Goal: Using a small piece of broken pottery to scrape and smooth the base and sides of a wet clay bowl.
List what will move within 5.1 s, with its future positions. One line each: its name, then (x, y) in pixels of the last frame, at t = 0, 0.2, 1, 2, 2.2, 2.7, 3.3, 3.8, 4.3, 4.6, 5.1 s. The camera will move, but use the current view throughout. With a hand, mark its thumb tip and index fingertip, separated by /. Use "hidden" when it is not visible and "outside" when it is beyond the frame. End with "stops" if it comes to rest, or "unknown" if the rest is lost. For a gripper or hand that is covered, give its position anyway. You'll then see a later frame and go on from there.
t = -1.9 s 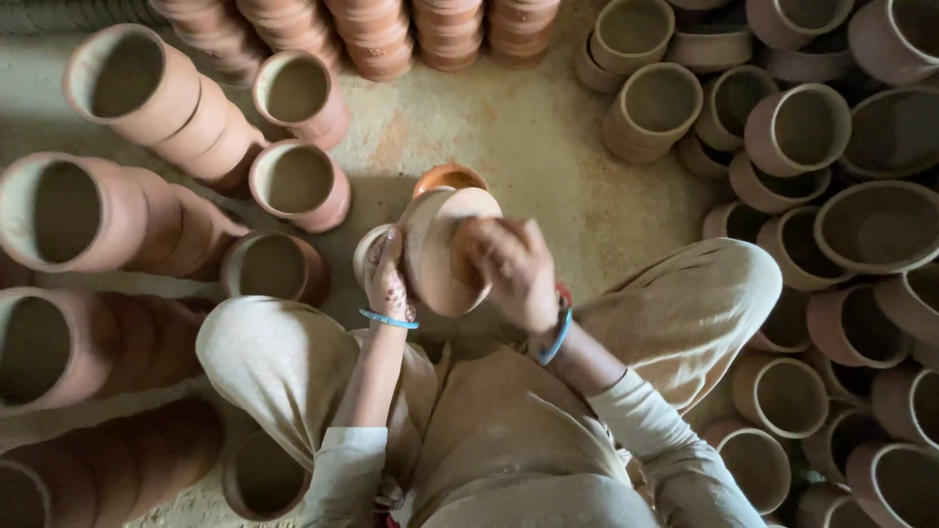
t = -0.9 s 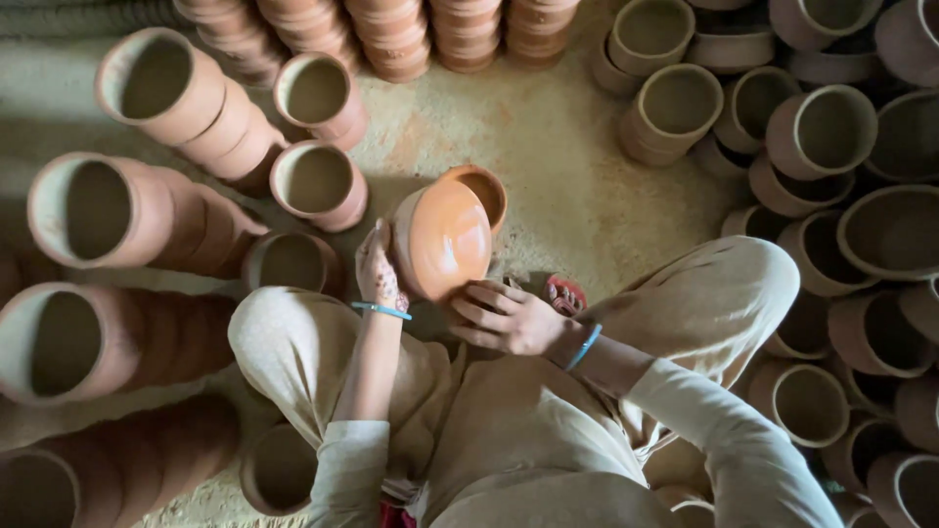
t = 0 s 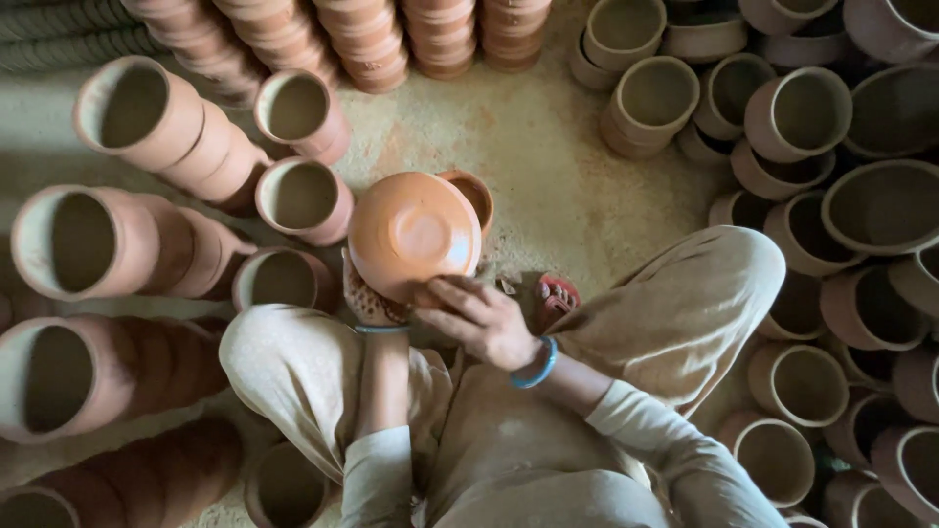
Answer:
clay bowl with orange slip coating: (415, 236) (423, 247) (421, 242) (396, 263) (396, 267) (422, 280) (438, 284) (446, 279) (451, 277) (454, 290) (453, 288)
small orange-brown smoothing piece: (427, 296) (485, 219) (428, 294) (460, 206) (452, 192) (459, 201) (439, 269) (444, 253) (450, 245) (450, 270) (452, 274)
left hand: (362, 241)/(384, 222) (359, 244)/(381, 225) (356, 247)/(377, 230) (391, 256)/(390, 253) (390, 258)/(394, 257) (377, 256)/(408, 245) (378, 263)/(437, 254) (388, 266)/(445, 264) (391, 268)/(448, 276) (389, 269)/(450, 263) (382, 268)/(449, 257)
right hand: (463, 315)/(428, 297) (511, 249)/(478, 218) (459, 315)/(427, 301) (449, 220)/(445, 204) (456, 201)/(448, 184) (460, 209)/(456, 193) (461, 280)/(436, 267) (463, 268)/(439, 251) (467, 269)/(441, 247) (464, 291)/(440, 277) (471, 292)/(442, 285)

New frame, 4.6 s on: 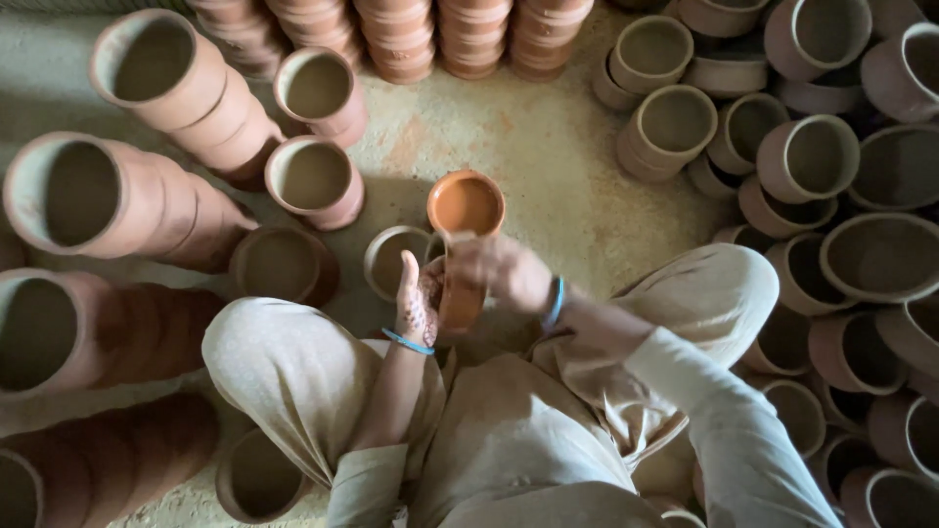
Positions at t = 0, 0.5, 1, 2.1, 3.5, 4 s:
small orange-brown smoothing piece: (464, 260) (464, 264) (463, 272) (470, 242) (462, 298) (462, 283)
left hand: (399, 253)/(460, 255) (393, 252)/(460, 248) (389, 250)/(460, 239) stops
right hand: (475, 283)/(453, 265) (482, 284)/(455, 273) (485, 284)/(455, 276) (485, 269)/(461, 254) (493, 301)/(456, 300) (480, 287)/(453, 287)

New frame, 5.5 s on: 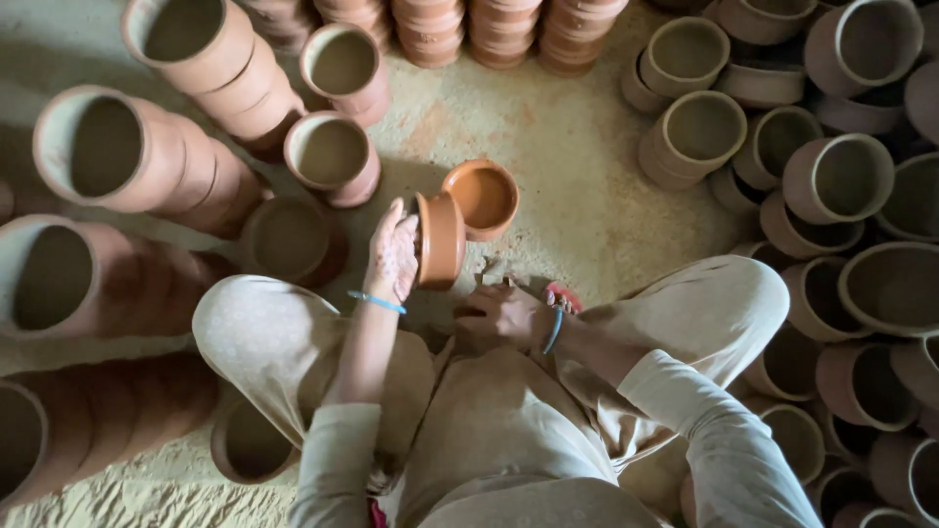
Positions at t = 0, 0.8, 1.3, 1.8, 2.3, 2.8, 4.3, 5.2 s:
clay bowl with orange slip coating: (437, 239) (397, 220) (404, 239) (388, 242) (388, 242) (388, 242) (415, 240) (370, 160)
small orange-brown smoothing piece: (467, 311) (485, 248) (449, 191) (363, 223) (433, 210) (343, 232) (577, 151) (600, 151)
left hand: (392, 204)/(437, 205) (407, 216)/(405, 220) (437, 281)/(424, 275) (247, 240)/(246, 207) (111, 263)/(99, 233) (117, 264)/(104, 228) (453, 281)/(446, 264) (350, 140)/(351, 118)
right hand: (483, 332)/(456, 319) (492, 260)/(483, 237) (443, 197)/(441, 178) (361, 228)/(360, 206) (437, 217)/(424, 217) (362, 242)/(343, 239) (589, 158)/(600, 132) (612, 157)/(615, 134)

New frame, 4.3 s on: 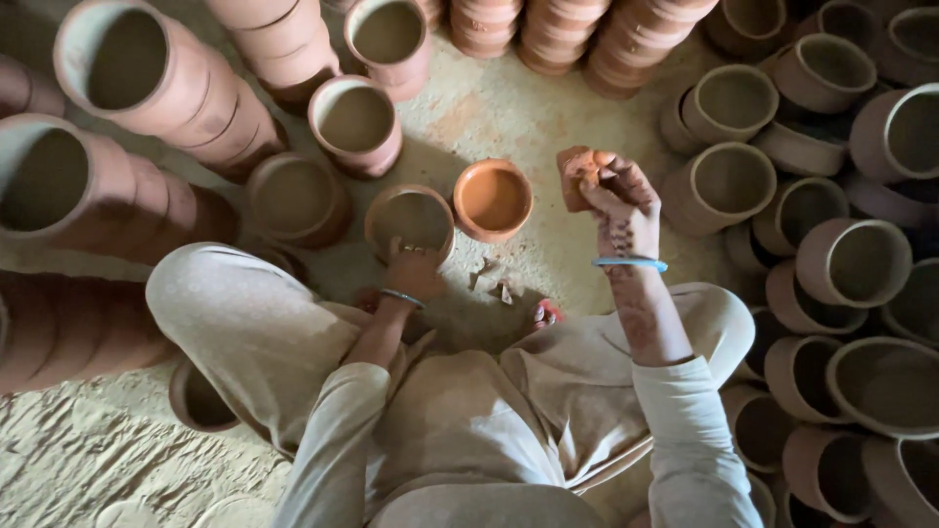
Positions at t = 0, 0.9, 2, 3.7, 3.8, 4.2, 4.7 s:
clay bowl with orange slip coating: (409, 227) (374, 137) (214, 288) hidden hidden hidden hidden
pale clay bowl with pinkish base: hidden hidden hidden (693, 491) (686, 480) (754, 359) (761, 345)
small orange-brown smoothing piece: (580, 176) (601, 180) (680, 187) (675, 436) (692, 435) (832, 441) (839, 448)
left hand: (437, 276)/(434, 258) (356, 112)/(364, 92) (255, 313)/(245, 303) unknown
right hand: (590, 185)/(605, 162) (611, 189)/(618, 168) (672, 194)/(684, 178) (675, 432)/(675, 442) (689, 435)/(689, 443) (838, 455)/(853, 438) (840, 471)/(858, 436)

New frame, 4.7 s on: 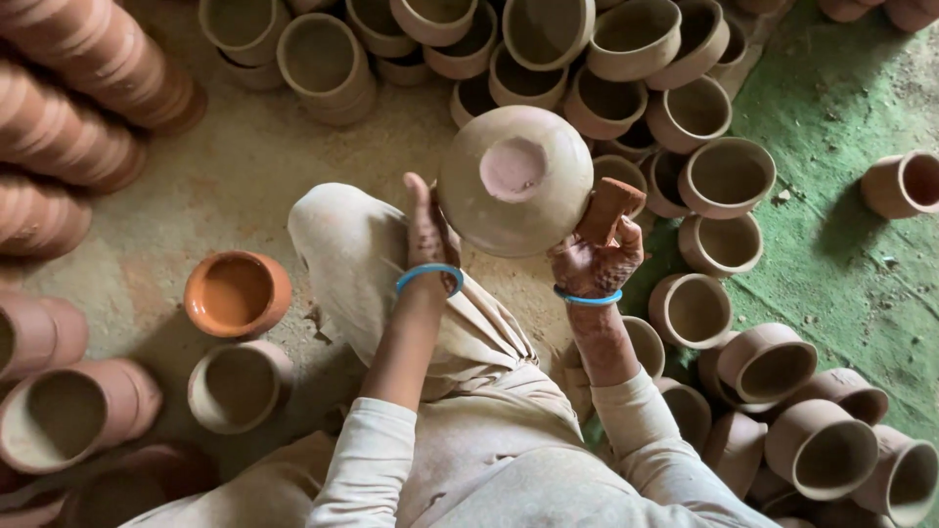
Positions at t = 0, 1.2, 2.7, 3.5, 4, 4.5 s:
pale clay bowl with pinkish base: (515, 180) (360, 233) (263, 350) (235, 368) (261, 357) (249, 360)
small orange-brown smoothing piece: (609, 210) (514, 203) (270, 377) (261, 309) (233, 293) (302, 413)
left hand: (426, 188)/(452, 181) (301, 303)/(311, 282) (192, 410)/(211, 376) (160, 441)/(179, 418) (204, 416)/(210, 397) (184, 417)/(199, 389)
right hand: (626, 223)/(606, 188) (550, 213)/(509, 184) (294, 377)/(261, 354) (270, 316)/(244, 283) (239, 314)/(215, 283) (349, 412)/(303, 439)

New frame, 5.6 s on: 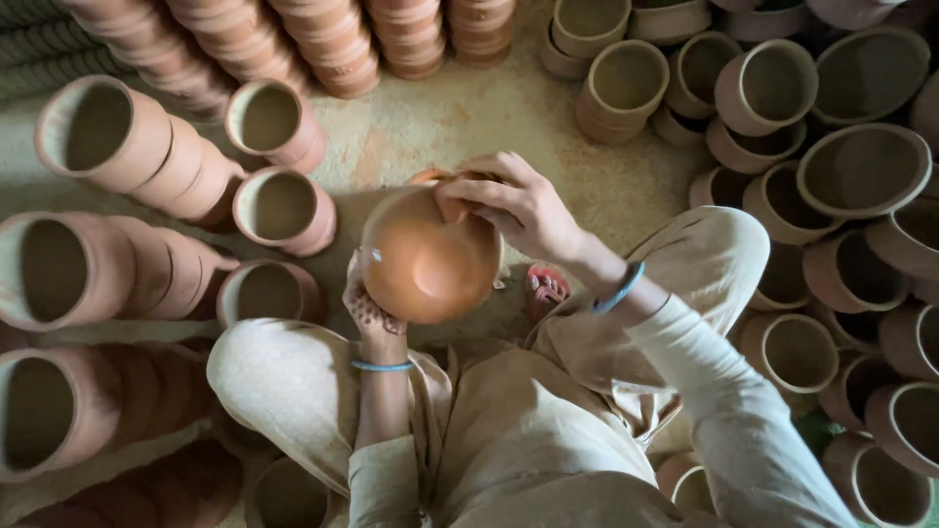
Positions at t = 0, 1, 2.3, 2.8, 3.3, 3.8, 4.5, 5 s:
pale clay bowl with pinkish base: (430, 254) (404, 230) (435, 267) (441, 262) (448, 265) (447, 260) (450, 279) (456, 278)
small orange-brown smoothing piece: (459, 197) (431, 267) (450, 216) (440, 226) (450, 230) (447, 233) (452, 312) (457, 311)
left hand: (334, 254)/(359, 231) (334, 259)/(357, 238) (361, 250)/(435, 229) (368, 257)/(440, 249) (382, 256)/(447, 257) (377, 252)/(445, 256) (371, 249)/(449, 240) (375, 248)/(450, 235)
right hand: (475, 206)/(451, 178) (451, 280)/(428, 258) (453, 251)/(439, 223) (452, 251)/(423, 223) (461, 243)/(433, 222) (461, 252)/(432, 230) (483, 324)/(442, 315) (483, 328)/(449, 319)

